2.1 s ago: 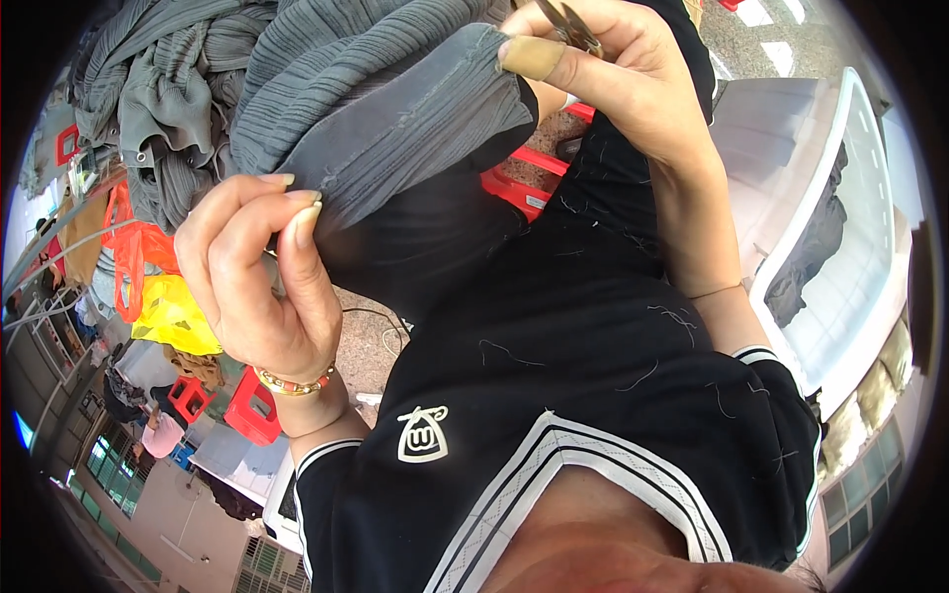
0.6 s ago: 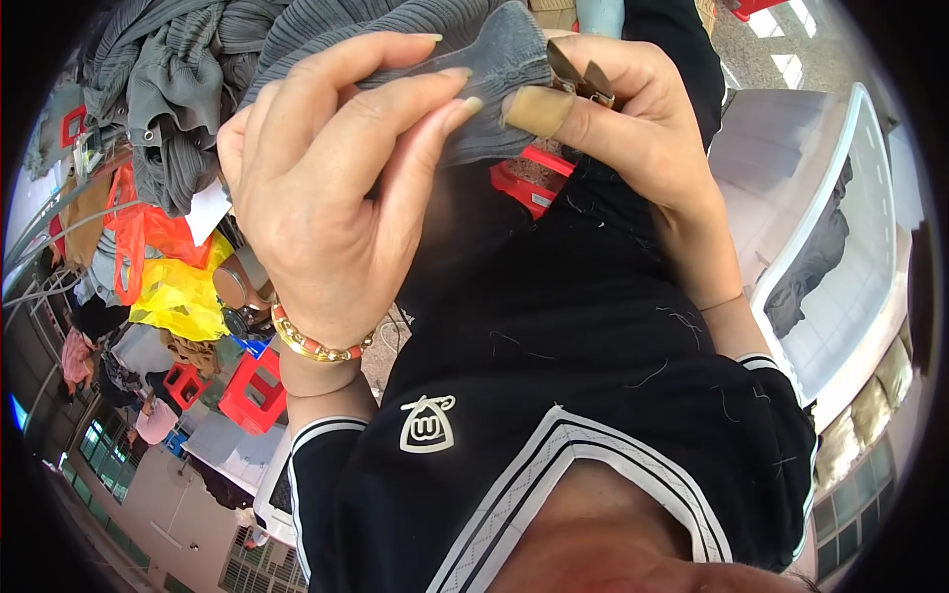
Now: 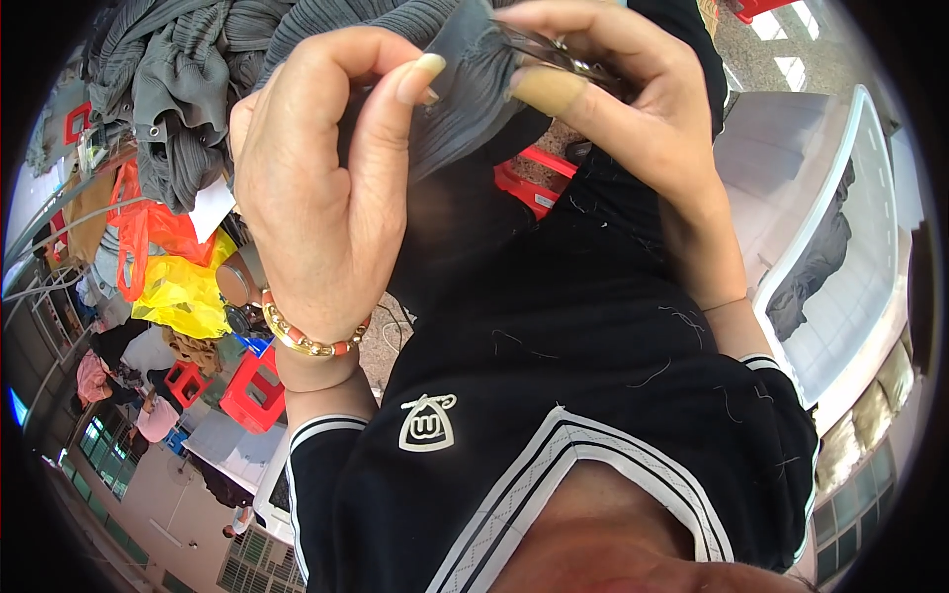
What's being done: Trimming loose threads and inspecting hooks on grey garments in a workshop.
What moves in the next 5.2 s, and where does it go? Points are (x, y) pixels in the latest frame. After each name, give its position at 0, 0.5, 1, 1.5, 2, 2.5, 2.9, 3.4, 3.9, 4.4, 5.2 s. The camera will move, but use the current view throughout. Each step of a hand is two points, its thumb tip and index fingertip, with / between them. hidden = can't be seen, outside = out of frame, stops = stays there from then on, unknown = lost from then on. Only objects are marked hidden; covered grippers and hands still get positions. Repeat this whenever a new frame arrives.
grey ribbed garment: (452, 74) (457, 93) (462, 106) (388, 109) (388, 109) (268, 77) (280, 53) (358, 69) (354, 75) (348, 98) (371, 87)
metal thread snips: (560, 56) (530, 57) (506, 53) (560, 49) (510, 78) (588, 53) (592, 51) (449, 102) (415, 103) (538, 38) (507, 38)
left hand: (393, 76)/(396, 70) (407, 68)/(406, 57) (420, 71)/(418, 59) (239, 114)/(242, 79) (373, 160)/(338, 106) (413, 122)/(379, 127) (406, 99)/(369, 111) (309, 124)/(322, 106) (281, 129)/(299, 106) (233, 188)/(249, 172) (327, 182)/(312, 139)
right hand: (516, 90)/(503, 32) (549, 93)/(542, 16) (556, 86)/(547, 31) (560, 79)/(555, 3) (523, 101)/(509, 46) (556, 71)/(532, 24) (559, 64)/(532, 20) (455, 135)/(410, 80) (417, 127)/(385, 81) (519, 79)/(521, 57) (491, 86)/(475, 15)

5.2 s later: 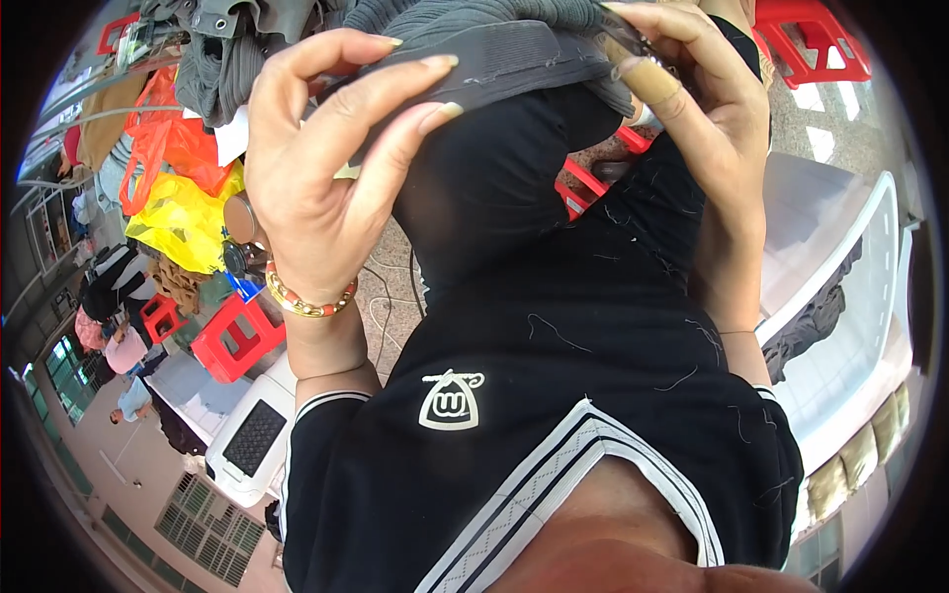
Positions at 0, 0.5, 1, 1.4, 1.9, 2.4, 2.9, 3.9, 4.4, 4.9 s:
grey ribbed garment: (497, 37) (476, 33) (481, 27) (440, 52) (419, 56) (444, 58) outside outside stops
metal thread snips: (635, 42) (549, 93) (541, 87) (572, 66) (513, 84) (487, 105) (524, 39) (691, 77) (704, 92) (706, 93)
left hand: (419, 113)/(425, 63) (447, 84)/(438, 70) (448, 58)/(443, 46) (306, 51)/(322, 29) (338, 97)/(349, 65) (354, 109)/(365, 72) (353, 85)/(343, 51) (51, 320)/(53, 335) (62, 342)/(68, 340) (41, 296)/(45, 306)
right hand: (609, 76)/(610, 11) (552, 137)/(533, 46) (543, 126)/(520, 42) (554, 104)/(546, 25) (525, 118)/(496, 50) (504, 140)/(463, 78) (530, 76)/outside (692, 62)/(676, 57) (691, 73)/(673, 64) (692, 84)/(674, 79)

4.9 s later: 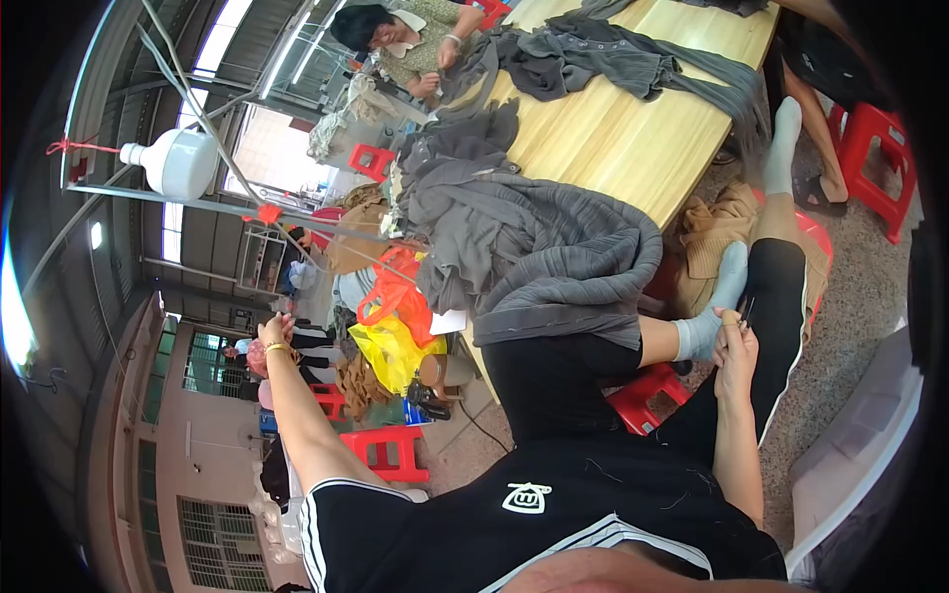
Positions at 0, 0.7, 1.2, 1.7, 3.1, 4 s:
metal thread snips: (744, 317) (735, 312) (754, 311) (741, 325) (734, 334) hidden
left hand: (274, 311)/(270, 317) (302, 328)/(304, 328) (273, 369)/(277, 373) (367, 302)/(347, 300) (217, 360)/(198, 312) unknown
right hand: (730, 314)/(719, 313) (730, 315)/(719, 315) (725, 313)/(712, 309) (726, 321)/(715, 323) (721, 325)/(712, 327) (794, 109)/(769, 80)

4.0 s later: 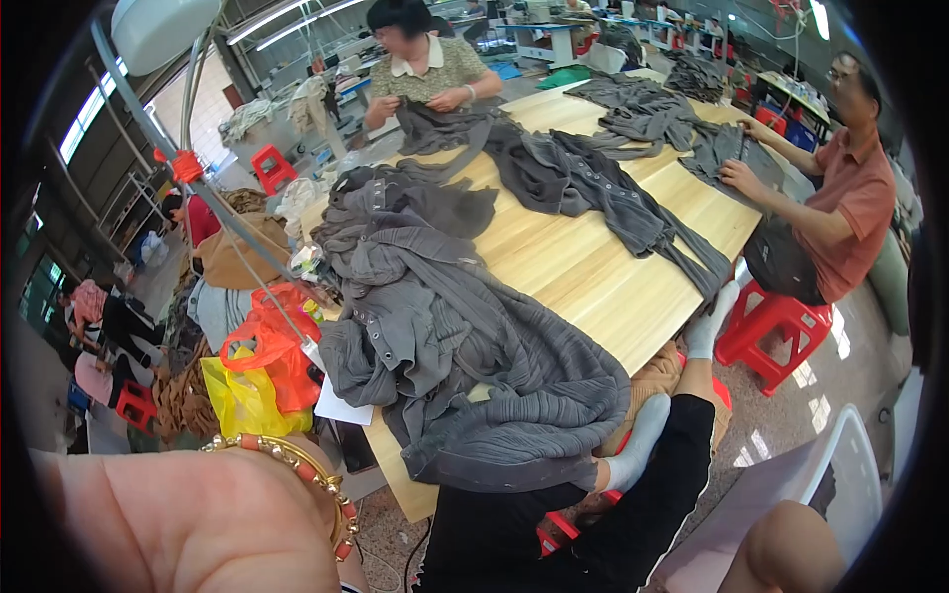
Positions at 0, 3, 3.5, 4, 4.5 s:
grey ribbed garment: (519, 385) (519, 385) (519, 385) (519, 385) (512, 416)
right hand: (763, 306)/(750, 278) (726, 277)/(707, 257) (730, 274)/(715, 258) unknown

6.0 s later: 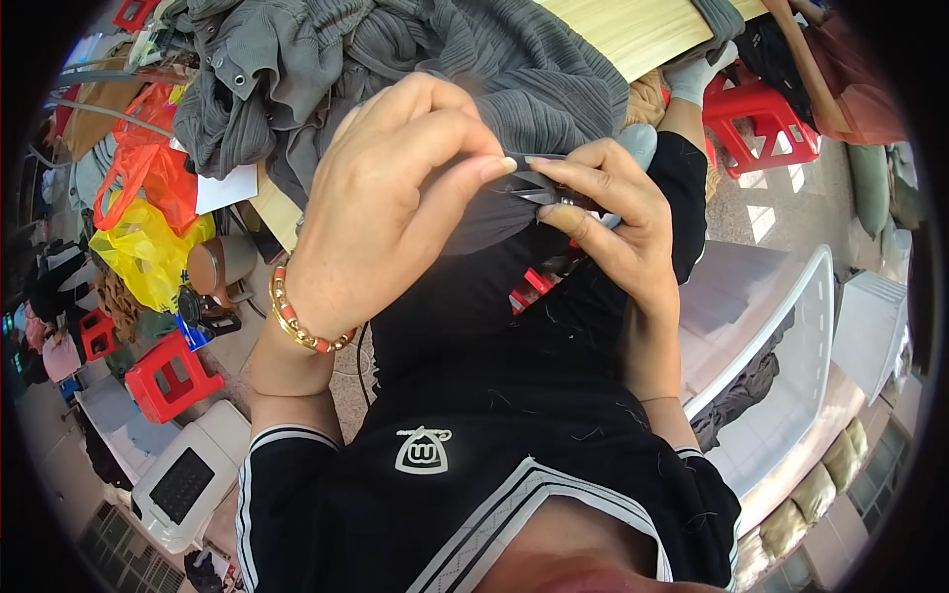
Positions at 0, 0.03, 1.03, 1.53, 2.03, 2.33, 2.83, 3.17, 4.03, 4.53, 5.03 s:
grey ribbed garment: (519, 104) (519, 104) (507, 119) (488, 118) (482, 111) (491, 101) (500, 102) (496, 102) (524, 79) (528, 113) (526, 110)
metal thread snips: (549, 191) (549, 191) (548, 190) (560, 185) (533, 199) (487, 197) (483, 198) (479, 197) (556, 168) (673, 190) (719, 192)
left hand: (477, 170)/(479, 156) (477, 166)/(479, 154) (443, 163)/(453, 158) (369, 173)/(382, 150) (352, 191)/(363, 183) (354, 177)/(364, 166) (351, 174)/(369, 160) (351, 172)/(369, 158) (403, 144)/(429, 126) (381, 148)/(417, 132) (372, 168)/(385, 159)
right hand: (547, 217)/(539, 164) (545, 217)/(537, 163) (537, 215)/(530, 167) (552, 214)/(547, 166) (525, 230)/(514, 163) (497, 228)/(475, 164) (490, 230)/(467, 167) (495, 225)/(463, 167) (512, 215)/(506, 154) (615, 207)/(618, 190) (658, 201)/(668, 188)

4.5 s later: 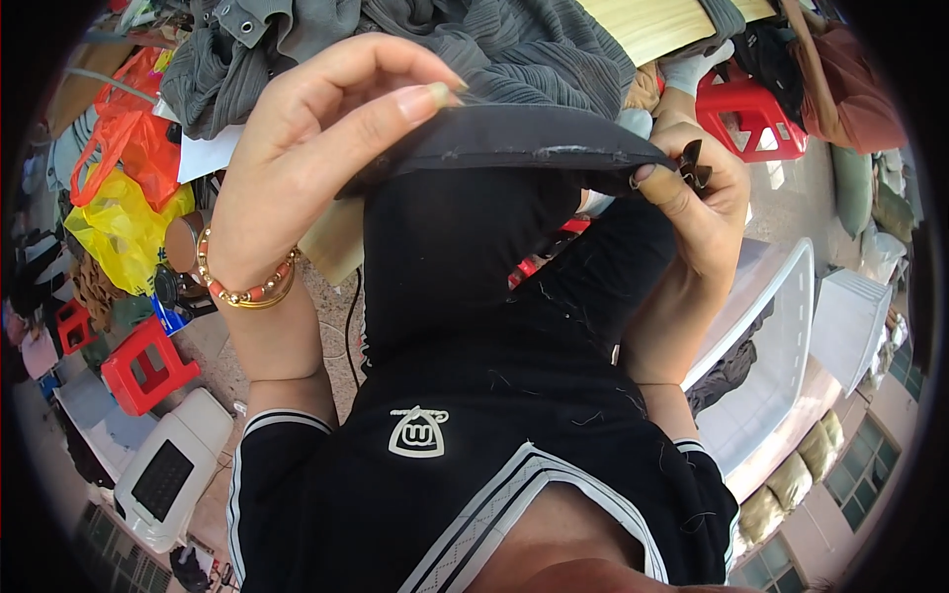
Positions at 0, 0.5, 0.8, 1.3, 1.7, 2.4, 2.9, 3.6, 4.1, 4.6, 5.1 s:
grey ribbed garment: (534, 89) (536, 88) (535, 92) (491, 91) (489, 85) (482, 85) (476, 85) (471, 82) (469, 82) (442, 91) (451, 90)
metal thread snips: (691, 168) (727, 175) (754, 177) (563, 172) (534, 179) (530, 181) (531, 188) (512, 180) (516, 179) (543, 168) (527, 174)
left hand: (416, 96)/(448, 86) (395, 121)/(405, 114) (431, 135)/(442, 127) (411, 148)/(417, 126) (418, 154)/(422, 126) unknown
right hand: (635, 180)/(637, 164) (669, 178)/(678, 168) (702, 175)/(707, 160) (557, 199)/(564, 142) (527, 209)/(536, 146) (517, 210)/(535, 143) (521, 221)/(537, 153) (513, 216)/(528, 151) (516, 211)/(528, 156) (533, 202)/(546, 145) (526, 211)/(535, 154)

